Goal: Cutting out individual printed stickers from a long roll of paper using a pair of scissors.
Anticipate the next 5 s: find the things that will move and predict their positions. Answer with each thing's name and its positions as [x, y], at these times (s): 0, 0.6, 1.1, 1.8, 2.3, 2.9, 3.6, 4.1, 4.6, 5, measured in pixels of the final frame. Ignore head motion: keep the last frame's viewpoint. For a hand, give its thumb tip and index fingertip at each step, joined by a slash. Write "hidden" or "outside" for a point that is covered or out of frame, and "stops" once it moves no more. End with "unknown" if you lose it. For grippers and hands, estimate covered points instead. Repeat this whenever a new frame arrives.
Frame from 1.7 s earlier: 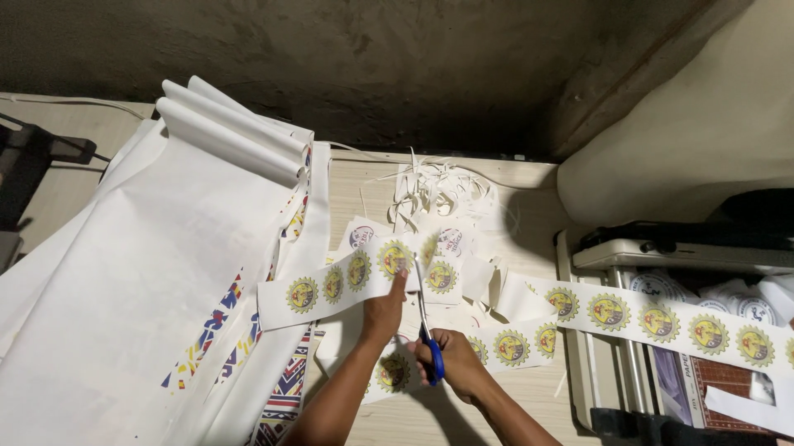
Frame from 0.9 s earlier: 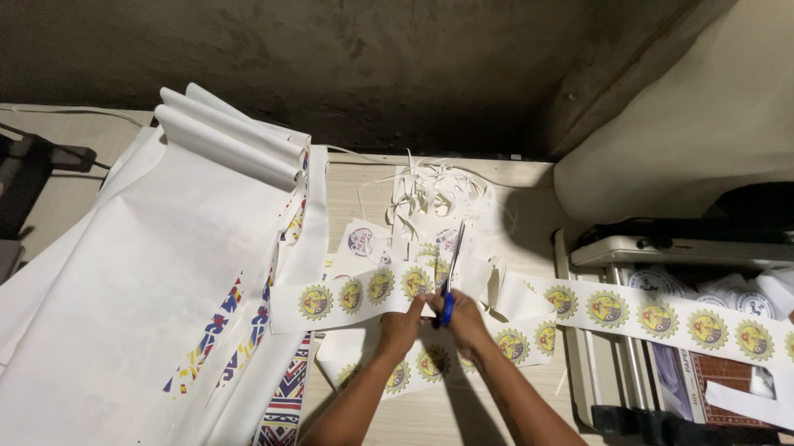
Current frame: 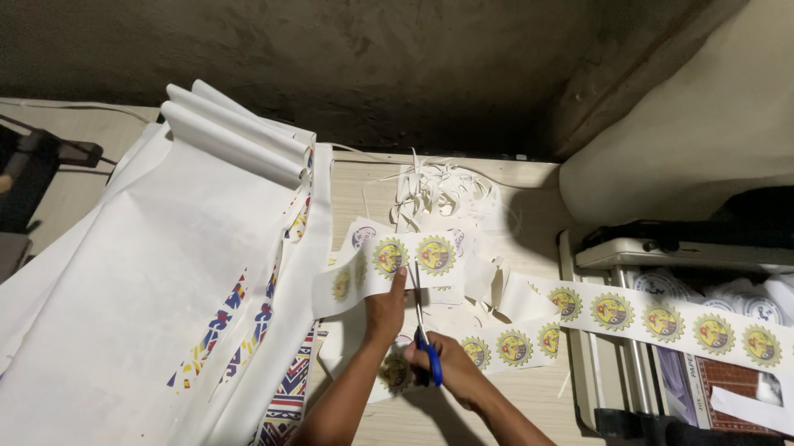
blue-handled scissors: [423, 334] [427, 330] [435, 318] [467, 274] [470, 307] [421, 329] [430, 320] [445, 306] [477, 265] [438, 348]
short strip of yellow stickers: [378, 260] [385, 261] [391, 278] [388, 288] [372, 257] [386, 259] [400, 273] [384, 283] [404, 280] [382, 250]
left hand: [402, 269]/[400, 266] [409, 269]/[409, 264] [423, 283]/[422, 288] [431, 293]/[427, 285] [392, 268]/[386, 265] [404, 269]/[400, 264] [420, 284]/[419, 284] [416, 294]/[411, 289] [399, 285]/[396, 280] [387, 261]/[388, 257]
right hand: [406, 352]/[410, 357] [415, 349]/[417, 353] [420, 329]/[427, 337] [444, 289]/[447, 293] [449, 327]/[450, 329] [408, 349]/[408, 351] [418, 332]/[422, 339] [427, 314]/[425, 322] [454, 287]/[461, 286] [422, 362]/[427, 364]

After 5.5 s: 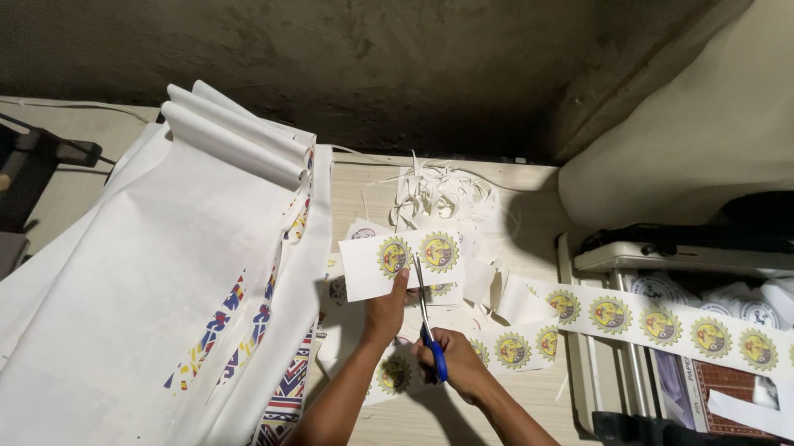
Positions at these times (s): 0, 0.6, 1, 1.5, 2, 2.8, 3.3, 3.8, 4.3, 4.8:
blue-handled scissors: [428, 332] [432, 321] [445, 312] [461, 265] [462, 266] [468, 260] [521, 274] [470, 319] [476, 355] [459, 242]
short strip of yellow stickers: [399, 261] [407, 281] [390, 290] [430, 324] [435, 324] [427, 285] [432, 274] stops
long strip of yellow stickers: [564, 307] [564, 307] [564, 307] [564, 307] [564, 307] [564, 307] [564, 307] [538, 310] [468, 396] [368, 292]
left hand: [405, 271]/[408, 269] [418, 292]/[419, 296] [406, 303]/[407, 304] [425, 334]/[431, 320] [425, 320]/[430, 320] [409, 305]/[405, 306] [393, 338]/[388, 328] [393, 368]/[398, 362] [187, 309]/[206, 299] unknown
right hand: [413, 348]/[417, 351] [421, 337]/[422, 343] [429, 318]/[425, 327] [442, 292]/[447, 282] [446, 292]/[449, 282] [457, 285]/[463, 281] [507, 300]/[514, 296] [476, 355]/[471, 316] [489, 405]/[476, 377] [448, 304]/[443, 279]

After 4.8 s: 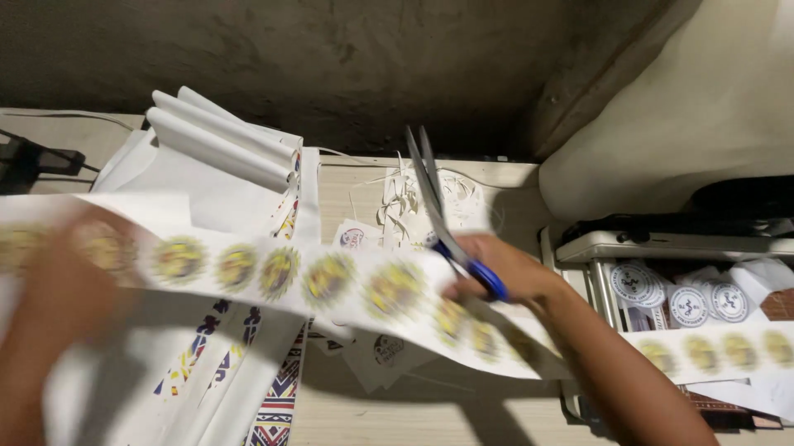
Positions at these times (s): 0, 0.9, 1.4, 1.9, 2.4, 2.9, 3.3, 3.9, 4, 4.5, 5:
blue-handled scissors: [447, 238] [423, 304] [469, 315] [449, 264] [487, 289] [437, 336] [455, 339] [469, 334] [473, 325] [475, 272] [416, 350]
long strip of yellow stickers: [360, 287] [294, 289] [250, 297] [239, 335] [236, 329] [247, 319] [258, 315] [264, 316] stops
right hand: [438, 298]/[432, 274] [427, 351]/[407, 325] [468, 361]/[465, 344] [439, 297]/[442, 289] [462, 307]/[470, 300] [417, 357]/[424, 357] [437, 355]/[442, 361] [453, 341]/[457, 348] [457, 334]/[455, 343] [452, 289]/[457, 290] [400, 371]/[410, 375]

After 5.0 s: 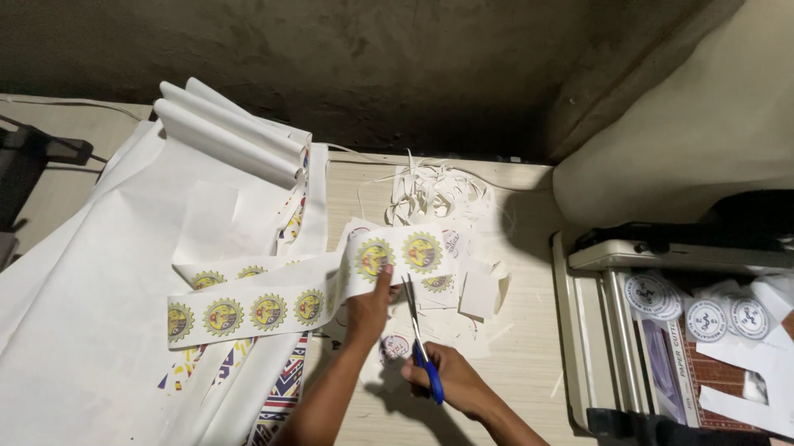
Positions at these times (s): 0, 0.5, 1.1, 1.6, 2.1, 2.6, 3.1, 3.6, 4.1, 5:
blue-handled scissors: [419, 347] [422, 333] [425, 324] [447, 282] [449, 337] [418, 338] [422, 341] [420, 329] [462, 276] [415, 341]
long strip of yellow stickers: [269, 311] [268, 311] [267, 312] [268, 313] [285, 306] [283, 307] [284, 308] [284, 310] [293, 308] [293, 306]
left hand: [388, 268]/[387, 267] [399, 270]/[399, 264] [411, 287]/[411, 289] [417, 300]/[415, 299] [382, 272]/[379, 267] [397, 273]/[396, 266] [404, 279]/[401, 271] [406, 289]/[407, 299] [400, 293]/[400, 291] [397, 272]/[396, 266]
right hand: [403, 367]/[412, 371] [405, 348]/[413, 354] [409, 330]/[416, 338] [427, 294]/[428, 296] [433, 347]/[437, 351] [400, 355]/[407, 359] [405, 354]/[414, 361] [410, 337]/[409, 345] [442, 292]/[444, 289] [396, 358]/[403, 360]

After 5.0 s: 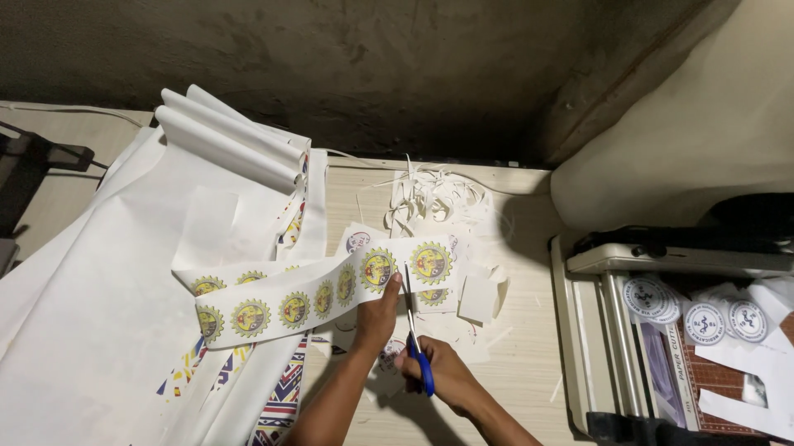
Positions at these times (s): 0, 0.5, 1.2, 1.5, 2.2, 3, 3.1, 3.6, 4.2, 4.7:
blue-handled scissors: [416, 343] [422, 346] [449, 300] [468, 281] [419, 349] [427, 316] [425, 316] [449, 277] [426, 347] [421, 315]
long strip of yellow stickers: [294, 308] [300, 311] [305, 310] [300, 309] [305, 309] [305, 311] [304, 313] [305, 309] [300, 299] [305, 296]
left hand: [397, 275]/[396, 269] [409, 283]/[401, 274] [418, 302]/[414, 307] [394, 297]/[394, 293] [397, 274]/[395, 268] [412, 281]/[411, 282] [412, 282]/[412, 290] [416, 298]/[412, 304] [376, 258]/[377, 257] [401, 253]/[405, 249]
right hand: [396, 360]/[403, 362] [405, 358]/[413, 364] [428, 311]/[424, 319] [445, 297]/[448, 293] [401, 364]/[407, 367] [413, 328]/[420, 336] [412, 328]/[418, 336] [432, 292]/[433, 293] [410, 363]/[420, 363] [402, 335]/[410, 338]

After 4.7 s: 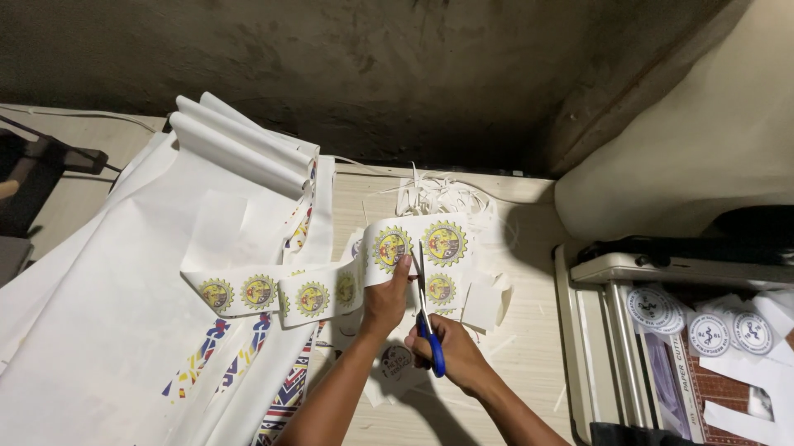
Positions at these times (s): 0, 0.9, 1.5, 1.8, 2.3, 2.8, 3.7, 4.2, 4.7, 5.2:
blue-handled scissors: [426, 320] [426, 329] [479, 263] [445, 336] [423, 320] [433, 321] [466, 271] [433, 350] [426, 322] [434, 318]
long strip of yellow stickers: [311, 299] [313, 302] [319, 290] [308, 287] [319, 287] [324, 290] [328, 295] [325, 268] [331, 278] [329, 283]
left hand: [406, 257]/[411, 254] [415, 296]/[415, 296] [397, 273]/[397, 267] [386, 251]/[385, 243] [403, 255]/[405, 253] [413, 271]/[414, 265] [408, 287]/[404, 281] [386, 249]/[386, 245] [402, 257]/[405, 250] [411, 269]/[411, 263]
right hand: [406, 339]/[414, 342] [416, 340]/[419, 348] [453, 281]/[457, 280] [426, 347]/[430, 350] [405, 341]/[411, 344] [412, 337]/[420, 344] [447, 288]/[450, 285] [414, 364]/[420, 367] [408, 342]/[415, 344] [413, 334]/[422, 342]

